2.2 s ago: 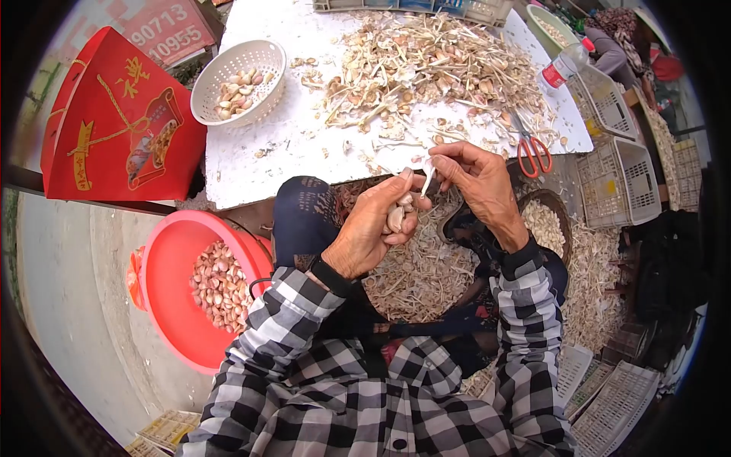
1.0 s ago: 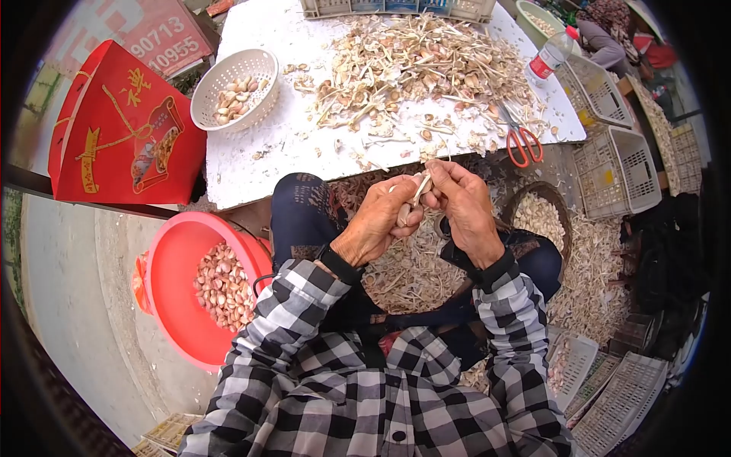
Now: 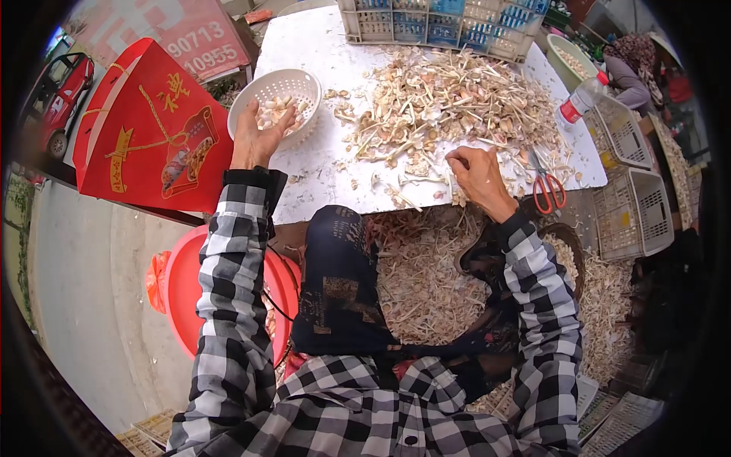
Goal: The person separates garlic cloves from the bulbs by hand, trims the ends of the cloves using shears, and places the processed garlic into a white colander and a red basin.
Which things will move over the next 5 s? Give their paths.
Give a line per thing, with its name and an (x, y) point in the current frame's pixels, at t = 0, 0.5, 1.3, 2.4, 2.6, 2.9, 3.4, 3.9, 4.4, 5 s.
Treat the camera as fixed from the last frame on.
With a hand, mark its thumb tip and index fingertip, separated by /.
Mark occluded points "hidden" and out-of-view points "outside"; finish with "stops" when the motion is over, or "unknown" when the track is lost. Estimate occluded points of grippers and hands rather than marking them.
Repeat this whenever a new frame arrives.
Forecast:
handful of garlic cloves: hidden hidden hidden hidden hidden hidden (489, 147) (489, 147) (479, 157) (476, 155)
left hand: (257, 103)/(275, 106) (426, 98)/(435, 99) (435, 110)/(444, 111) (481, 153)/(480, 164) (476, 135)/(476, 146) (478, 135)/(480, 143) (481, 135)/(486, 145) (489, 146)/(486, 160) (476, 133)/(490, 150) (478, 139)/(494, 142)
right hand: (455, 161)/(453, 157) (459, 166)/(460, 155) (471, 160)/(472, 155) (491, 168)/(485, 173) (540, 156)/(536, 154) (521, 156)/(519, 150) (505, 146)/(499, 138) (504, 149)/(501, 139) (491, 147)/(486, 136) (489, 157)/(490, 144)

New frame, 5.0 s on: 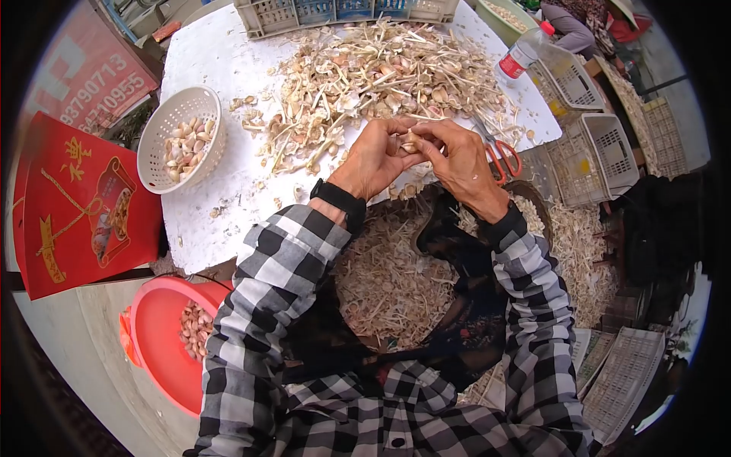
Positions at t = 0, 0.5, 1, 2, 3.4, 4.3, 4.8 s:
handful of garlic cloves: (408, 143) (428, 141) (427, 136) (382, 132) (388, 139) (397, 148) (395, 143)
garlic piece with stem: hidden hidden hidden hidden (434, 121) (420, 111) (431, 126)
left hand: (407, 123)/(427, 121) (427, 133)/(429, 138) (421, 128)/(426, 138) (382, 110)/(394, 115) (389, 113)/(403, 119) (399, 120)/(414, 127) (393, 120)/(402, 127)
right hand: (424, 143)/(423, 126) (439, 129)/(435, 126) (457, 140)/(453, 121) (470, 174)/(472, 174) (452, 135)/(447, 122) (438, 118)/(430, 95) (448, 140)/(448, 130)

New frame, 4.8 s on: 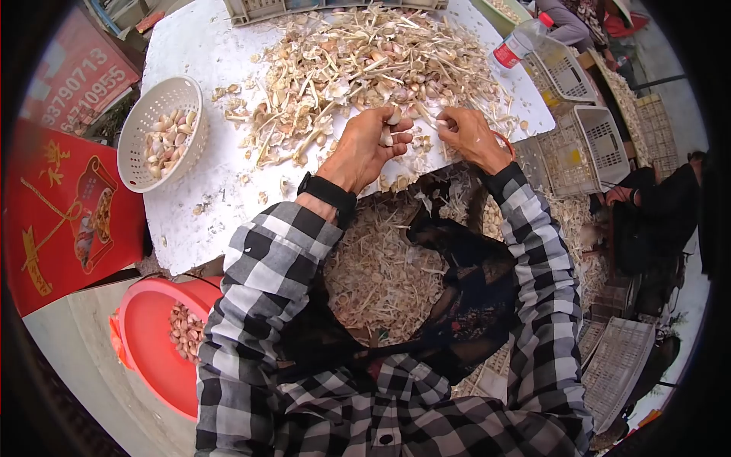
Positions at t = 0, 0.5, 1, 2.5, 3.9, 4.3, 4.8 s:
red-handled scissors: (503, 143) (503, 143) hidden (491, 142) (472, 137) (441, 132) (460, 127)
handful of garlic cloves: (388, 133) (385, 129) (383, 131) (397, 131) (405, 139) (403, 141) (418, 144)
left hand: (387, 109)/(396, 116) (383, 107)/(393, 114) (381, 107)/(390, 114) (404, 106)/(410, 115) (405, 114)/(413, 120) (406, 117)/(423, 120) (429, 112)/(434, 123)
right hand: (442, 129)/(442, 119) (424, 113)/(425, 101) (444, 105)/(444, 101) (488, 155)/(498, 137) (437, 135)/(444, 112) (419, 143)/(427, 116) (443, 130)/(454, 100)

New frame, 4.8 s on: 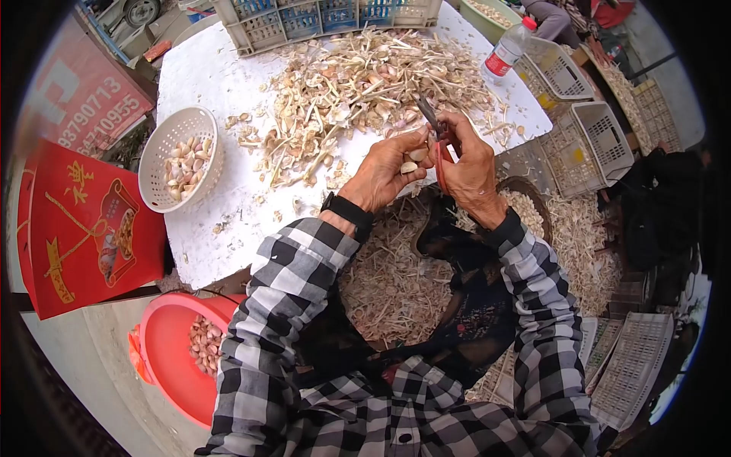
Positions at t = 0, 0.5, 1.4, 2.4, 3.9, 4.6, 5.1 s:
red-handled scissors: (441, 139) (464, 134) (457, 158) (481, 151) (458, 173) (451, 172) (446, 177)
handful of garlic cloves: (413, 159) (415, 158) (421, 140) (200, 140) hidden hidden hidden
left hand: (420, 129)/(427, 138) (430, 135)/(433, 138) (434, 133)/(431, 144) (183, 122)/(200, 124) (335, 160)/(330, 153) (345, 147)/(340, 140) (319, 160)/(322, 153)
right hand: (434, 144)/(441, 115) (441, 136)/(449, 117) (451, 165)/(458, 143) (470, 150)/(472, 150) (447, 170)/(452, 163) (445, 174)/(450, 173) (439, 180)/(444, 174)

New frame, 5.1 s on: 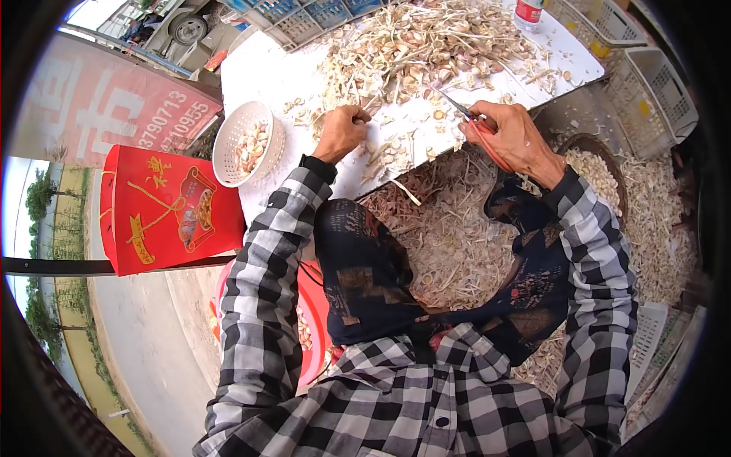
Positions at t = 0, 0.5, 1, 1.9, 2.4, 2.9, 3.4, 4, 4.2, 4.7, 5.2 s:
red-handled scissors: (476, 126) (442, 131) (434, 130) (455, 113) (458, 122) (451, 125) (450, 126) (455, 127) (452, 129) (448, 132) (417, 147)
small garlic clove: (363, 119) (383, 105) (387, 104) hidden hidden hidden hidden hidden hidden hidden hidden
small garlic cluster: hidden hidden hidden hidden hidden hidden hidden hidden hidden (328, 125) (349, 133)
left hand: (363, 127)/(366, 121) (376, 109)/(386, 99) (379, 105)/(383, 103) (398, 105)/(394, 90) (351, 142)/(347, 140) (372, 151)/(363, 140) (354, 152)/(356, 148) (368, 168)/(366, 158) (351, 158)/(349, 155) (331, 140)/(327, 133) (352, 136)/(355, 146)
right hand: (466, 128)/(475, 123) (435, 139)/(442, 119) (428, 134)/(432, 120) (445, 115)/(455, 115) (446, 122)/(459, 122) (439, 127)/(455, 128) (440, 130)/(455, 131) (448, 129)/(459, 126) (443, 132)/(456, 128) (441, 136)/(453, 132) (412, 157)/(418, 138)

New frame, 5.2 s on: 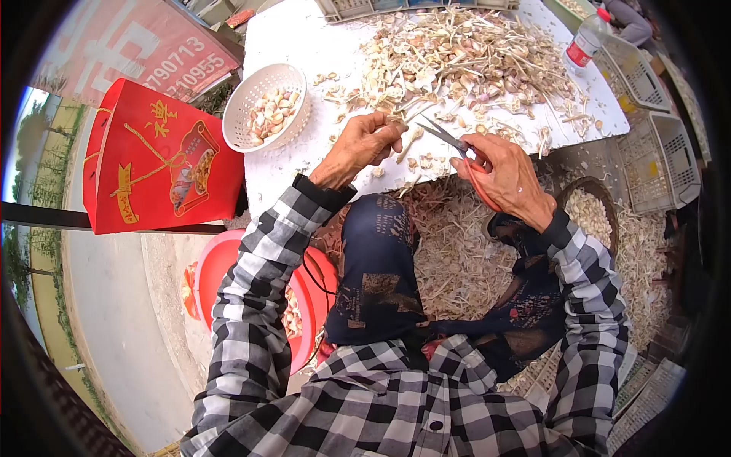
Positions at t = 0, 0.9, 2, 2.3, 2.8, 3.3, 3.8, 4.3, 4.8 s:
red-handled scissors: (466, 155) (477, 156) (468, 160) (471, 154) (493, 139) (487, 147) (470, 146) (472, 167) (521, 130)
small garlic cluster: (399, 123) (377, 105) (429, 105) (430, 106) (288, 88) (343, 106) (420, 164) (348, 99) hidden
left hand: (402, 127)/(401, 138) (380, 105)/(375, 109) (430, 110)/(432, 114) (432, 111)/(434, 116) (278, 79)/(282, 86) (338, 116)/(345, 117) (435, 146)/(449, 153) (337, 95)/(347, 97) (392, 98)/(393, 98)
right hand: (461, 164)/(468, 147) (463, 156)/(470, 170) (459, 157)/(468, 161) (460, 149)/(456, 167) (479, 135)/(483, 152) (475, 141)/(479, 151) (450, 154)/(448, 140) (467, 186)/(467, 173) (516, 137)/(518, 130)

